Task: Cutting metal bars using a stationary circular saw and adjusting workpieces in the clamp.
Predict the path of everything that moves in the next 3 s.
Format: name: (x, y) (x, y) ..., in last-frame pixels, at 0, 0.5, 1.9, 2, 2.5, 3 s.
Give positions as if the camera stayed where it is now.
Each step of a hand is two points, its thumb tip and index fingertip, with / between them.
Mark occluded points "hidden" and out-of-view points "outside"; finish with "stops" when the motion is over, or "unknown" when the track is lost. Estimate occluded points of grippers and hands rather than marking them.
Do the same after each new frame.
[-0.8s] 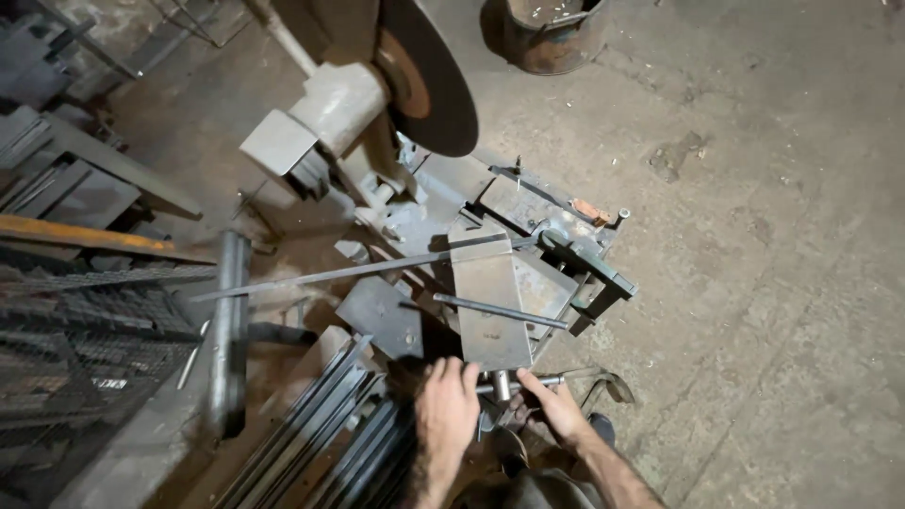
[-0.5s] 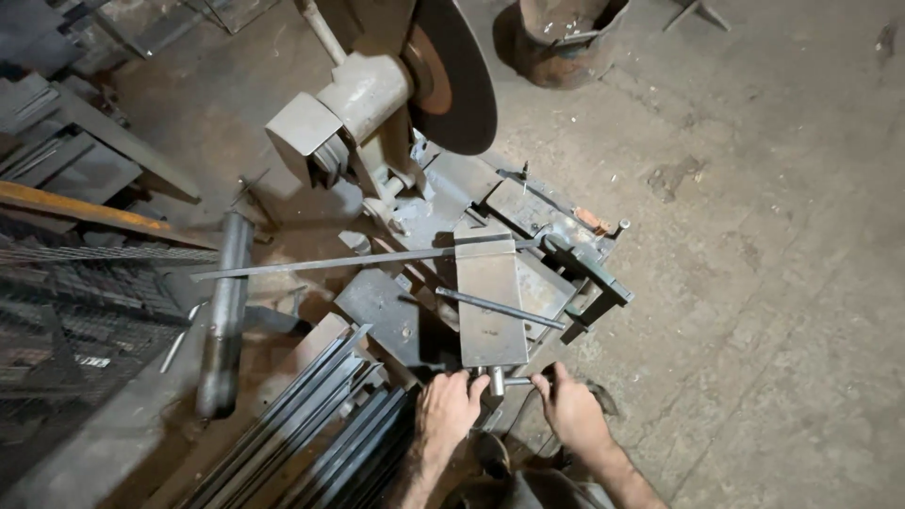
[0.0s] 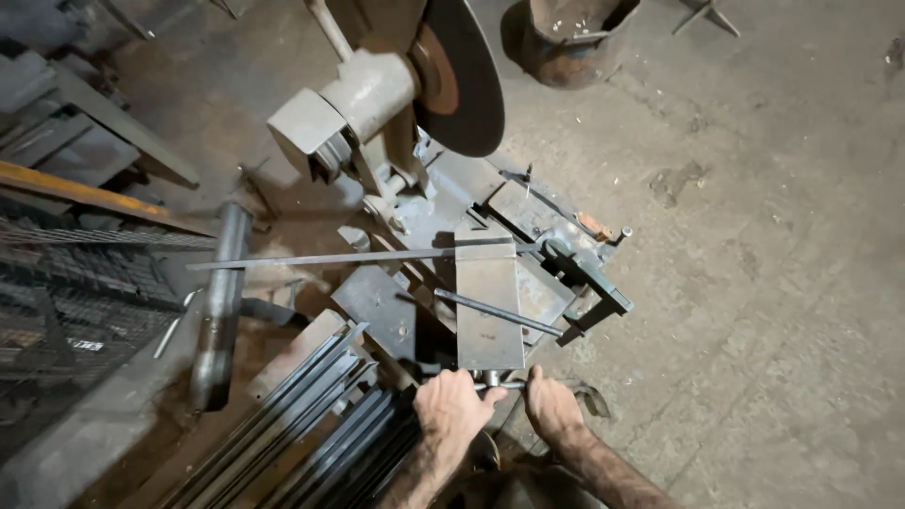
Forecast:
steel vise T-handle: (495, 383) (499, 387) (525, 388) (527, 390) (487, 378) (487, 378)
short dark metal bar: (499, 312) (499, 312) (499, 312) (499, 312) (499, 312) (564, 325)
left hand: (509, 399)/(464, 399) (494, 379)/(466, 376) (526, 419)/(501, 401) (528, 413)/(508, 399) (504, 444)/(499, 444) (547, 474)/(537, 483)
right hand: (536, 391)/(540, 375) (547, 394)/(552, 383) (542, 399)/(544, 393) (541, 401)/(542, 393) (577, 345)/(598, 332) (617, 342)/(645, 365)

